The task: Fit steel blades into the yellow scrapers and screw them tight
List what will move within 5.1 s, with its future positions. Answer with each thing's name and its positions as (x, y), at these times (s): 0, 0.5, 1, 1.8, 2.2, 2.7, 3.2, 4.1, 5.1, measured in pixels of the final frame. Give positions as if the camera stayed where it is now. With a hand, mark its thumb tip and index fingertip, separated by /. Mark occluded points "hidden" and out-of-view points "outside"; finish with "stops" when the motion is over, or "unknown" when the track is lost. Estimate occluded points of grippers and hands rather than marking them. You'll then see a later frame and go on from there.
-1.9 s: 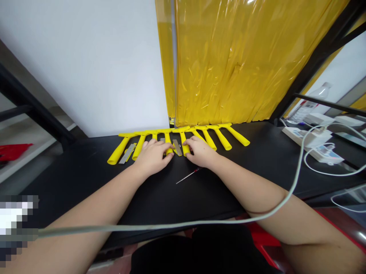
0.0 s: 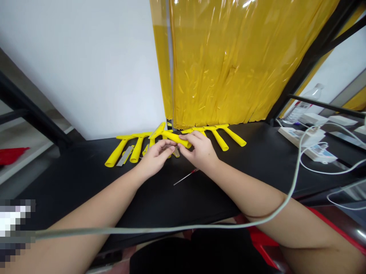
yellow T-shaped scraper: (173, 138) (174, 148) (179, 144) (187, 142) (186, 142) stops
yellow T-shaped scraper: (166, 141) (166, 141) (166, 141) (166, 141) (166, 141) (166, 141) (165, 145) (157, 125) (138, 147)
small red-handled screwdriver: (187, 177) (187, 177) (187, 177) (187, 177) (187, 177) (187, 177) (187, 177) (187, 177) (201, 175)
left hand: (176, 147)/(176, 146) (177, 147)/(171, 143) (182, 141)/(182, 140) (194, 153)/(192, 148) (188, 147)/(186, 142) (171, 143)/(169, 142) (173, 146)/(171, 143) (164, 133)/(165, 124) (161, 145)/(159, 137)
right hand: (180, 144)/(179, 139) (190, 146)/(192, 143) (198, 145)/(200, 142) (196, 145)/(200, 143) (195, 146)/(200, 142) (186, 154)/(186, 147) (187, 154)/(186, 148) (188, 144)/(187, 143) (183, 161)/(180, 155)

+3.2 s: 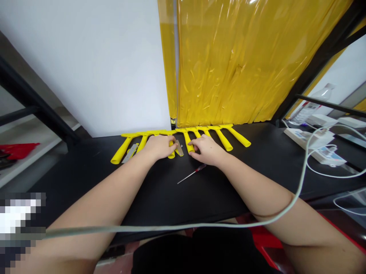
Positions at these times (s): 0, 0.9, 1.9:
yellow T-shaped scraper: (171, 144) (170, 125) (153, 146)
small red-handled screwdriver: (192, 174) (192, 174) (204, 174)
left hand: (177, 144)/(175, 142) (169, 132)/(170, 123) (166, 143)/(164, 135)
right hand: (191, 153)/(189, 147) (192, 143)/(191, 142) (187, 160)/(184, 154)

